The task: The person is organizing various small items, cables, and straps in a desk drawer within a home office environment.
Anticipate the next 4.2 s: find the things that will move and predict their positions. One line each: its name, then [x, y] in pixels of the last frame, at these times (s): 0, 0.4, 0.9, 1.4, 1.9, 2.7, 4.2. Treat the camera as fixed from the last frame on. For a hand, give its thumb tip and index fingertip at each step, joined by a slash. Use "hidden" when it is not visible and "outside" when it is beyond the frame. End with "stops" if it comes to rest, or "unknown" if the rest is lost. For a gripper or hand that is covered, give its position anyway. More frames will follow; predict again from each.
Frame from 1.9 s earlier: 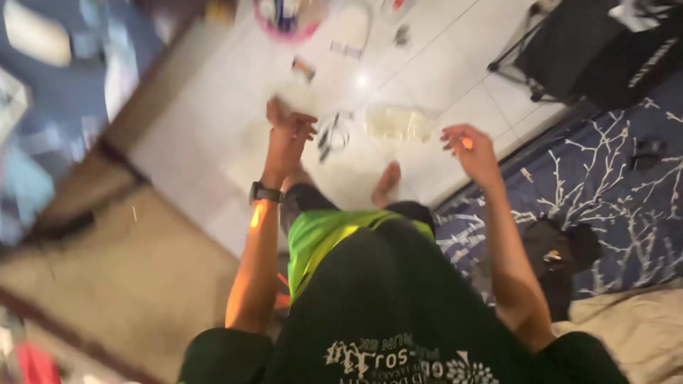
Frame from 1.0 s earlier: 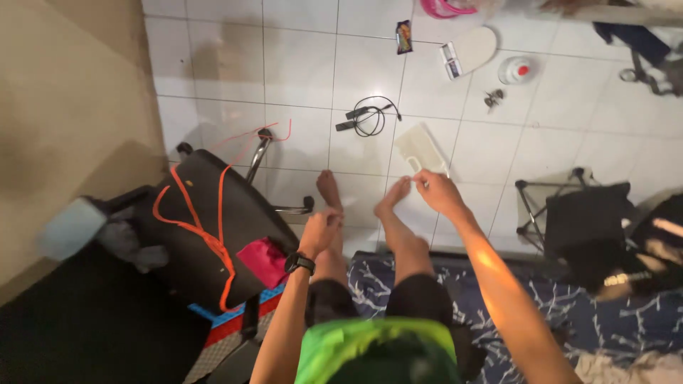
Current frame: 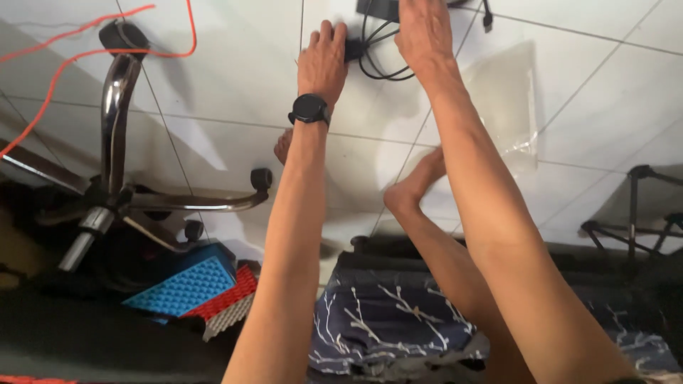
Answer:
black USB hub with long cable: [384, 13] [425, 11] [562, 36] hidden hidden hidden hidden
small black adapter with short cable: [350, 49] [299, 74] [288, 106] hidden hidden hidden hidden
left hand: [339, 58]/[337, 30] [308, 89]/[297, 73] [295, 78]/[306, 96] unknown
right hand: [408, 27]/outside [434, 50]/[451, 31] [663, 168]/[661, 124] unknown

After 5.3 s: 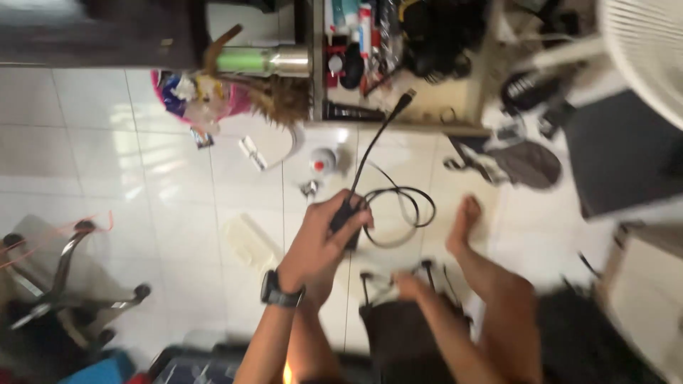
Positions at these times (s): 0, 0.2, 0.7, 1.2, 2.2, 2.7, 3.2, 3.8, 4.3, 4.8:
black USB hub with long cable: [363, 222] [356, 177] [361, 180] [371, 225] [406, 208] [393, 180] [368, 202] [377, 209] [362, 191] [355, 188]
small black adapter with short cable: [343, 215] [340, 173] [355, 169] [371, 255] [353, 163] [362, 198] stops
black folding stool: [411, 325] [406, 314] [393, 270] stops
left hand: [367, 213]/[361, 212] [362, 170]/[354, 171] [373, 172]/[368, 168] [385, 222]/[379, 213] [359, 158]/[352, 154] [347, 146]/[356, 140] [363, 190]/[375, 174] [377, 190]/[388, 180] [335, 173]/[347, 178] [352, 195]/[366, 176]
right hand: [398, 289]/[396, 278] [403, 301]/[395, 280] [378, 220]/[384, 223] [417, 197]/[411, 192] [424, 234]/[416, 201] [404, 168]/[405, 171] [416, 142]/[403, 140] [398, 166]/[394, 161] [382, 178]/[373, 160] [378, 183]/[369, 170]

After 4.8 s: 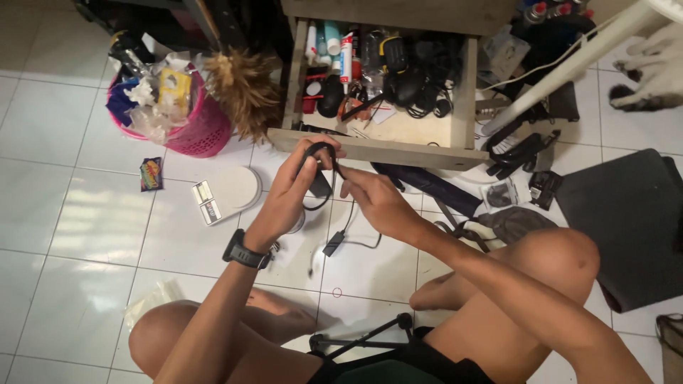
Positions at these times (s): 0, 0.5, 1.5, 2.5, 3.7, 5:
black USB hub with long cable: [319, 176] [270, 153] [314, 178] [354, 174] [242, 144] [414, 79]
left hand: [311, 157]/[333, 148] [245, 124]/[267, 112] [340, 181]/[343, 170] [353, 179]/[360, 149] [238, 112]/[231, 87] [412, 55]/[432, 45]
right hand: [349, 185]/[339, 172] [334, 215]/[323, 204] [349, 223]/[350, 209] [358, 152]/[363, 140] [335, 189]/[331, 165] [397, 114]/[407, 44]

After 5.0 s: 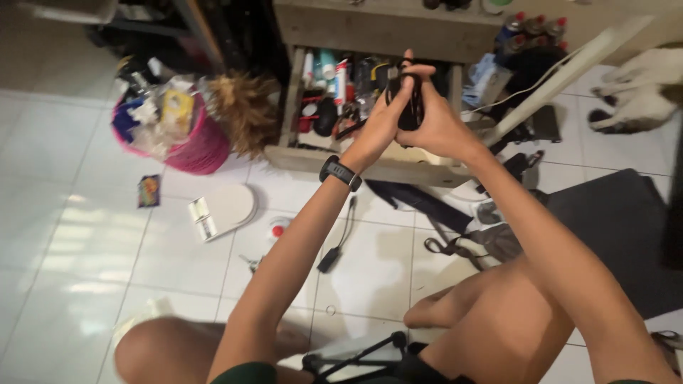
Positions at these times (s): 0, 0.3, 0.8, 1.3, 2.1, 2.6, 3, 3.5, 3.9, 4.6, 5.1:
black USB hub with long cable: [409, 105] [402, 111] [411, 150] [413, 152] [408, 147] [418, 145] stops
small black adapter with short cable: [330, 259] [330, 259] [330, 259] [330, 259] [330, 259] [330, 259] [334, 263] [304, 196] [286, 160] [344, 127] [360, 140]
left hand: [408, 82]/[427, 74] [373, 115]/[374, 110] [314, 126]/[319, 131] [308, 145]/[307, 146] [292, 160]/[294, 161] [290, 160]/[288, 159] [299, 170]/[294, 170] [299, 210]/[296, 183] [288, 165]/[292, 175] [311, 152]/[303, 118] [315, 134]/[317, 120]
right hand: [393, 136]/[404, 72] [411, 135]/[412, 103] [421, 165]/[417, 135] [410, 148]/[413, 127] [411, 144]/[409, 148] [338, 194]/[336, 191] [345, 257]/[336, 251] [313, 206]/[313, 190] [354, 149]/[356, 147] [326, 120]/[325, 101] [359, 152]/[361, 148]

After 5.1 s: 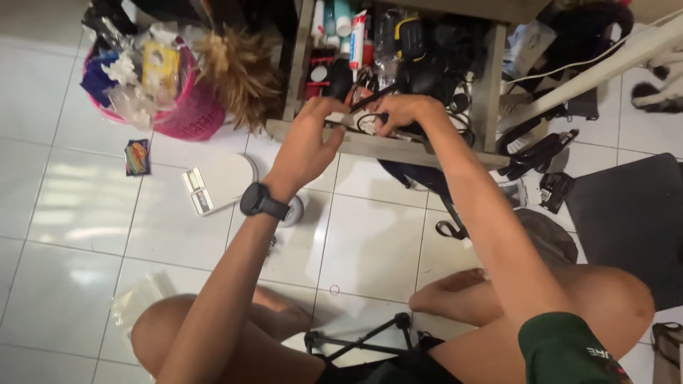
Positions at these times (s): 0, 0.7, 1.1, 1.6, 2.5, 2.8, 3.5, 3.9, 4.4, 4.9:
small black adapter with short cable: [380, 121] [372, 117] [375, 115] [403, 112] stops
grey wooden drawer: [393, 85] [393, 85] [393, 85] [393, 85] [407, 51] [405, 39] [404, 42] [399, 71] [392, 87] [391, 81]
left hand: [342, 129]/[345, 110] [335, 129]/[339, 114] [330, 130]/[323, 135] [315, 143]/[313, 130] [313, 143]/[309, 127] [313, 143]/[309, 126] [314, 142]/[312, 125] [314, 142]/[312, 127] [319, 152]/[321, 133] [324, 151]/[325, 132]
right hand: [379, 135]/[380, 130] [373, 120]/[373, 122] [378, 115]/[374, 110] [388, 156]/[395, 152] [413, 101]/[407, 88] [420, 79]/[417, 64] [423, 72]/[431, 60] [417, 120]/[425, 106] [412, 150]/[418, 133] [426, 119]/[430, 115]

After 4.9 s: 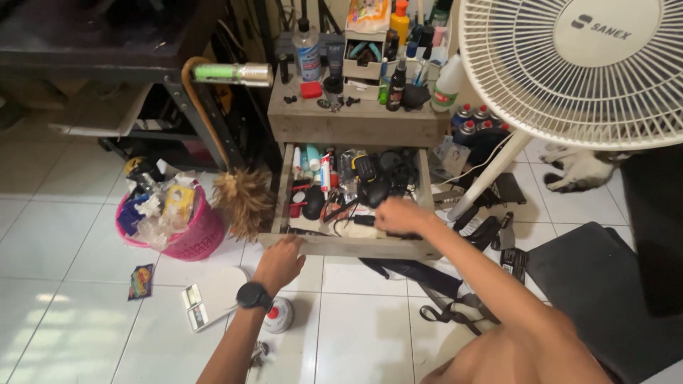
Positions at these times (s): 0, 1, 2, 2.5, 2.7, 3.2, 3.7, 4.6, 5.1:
small red box: [311, 90] [311, 90] [311, 90] [311, 90] [311, 90] [302, 99] [306, 105] [299, 227] [298, 231]
left hand: [303, 257]/[303, 242] [311, 255]/[311, 248] [306, 259]/[305, 251] [306, 258]/[305, 251] [305, 261]/[303, 252] [305, 251]/[303, 244] [299, 249]/[296, 243] [291, 250]/[289, 247] [298, 258]/[292, 247]
right hand: [381, 224]/[384, 221] [410, 109]/[420, 97] [364, 254]/[370, 246] [364, 253]/[370, 246] [357, 226]/[366, 220] [312, 104]/[309, 93] [312, 116]/[315, 94] [309, 232]/[306, 226] [331, 236]/[331, 233]

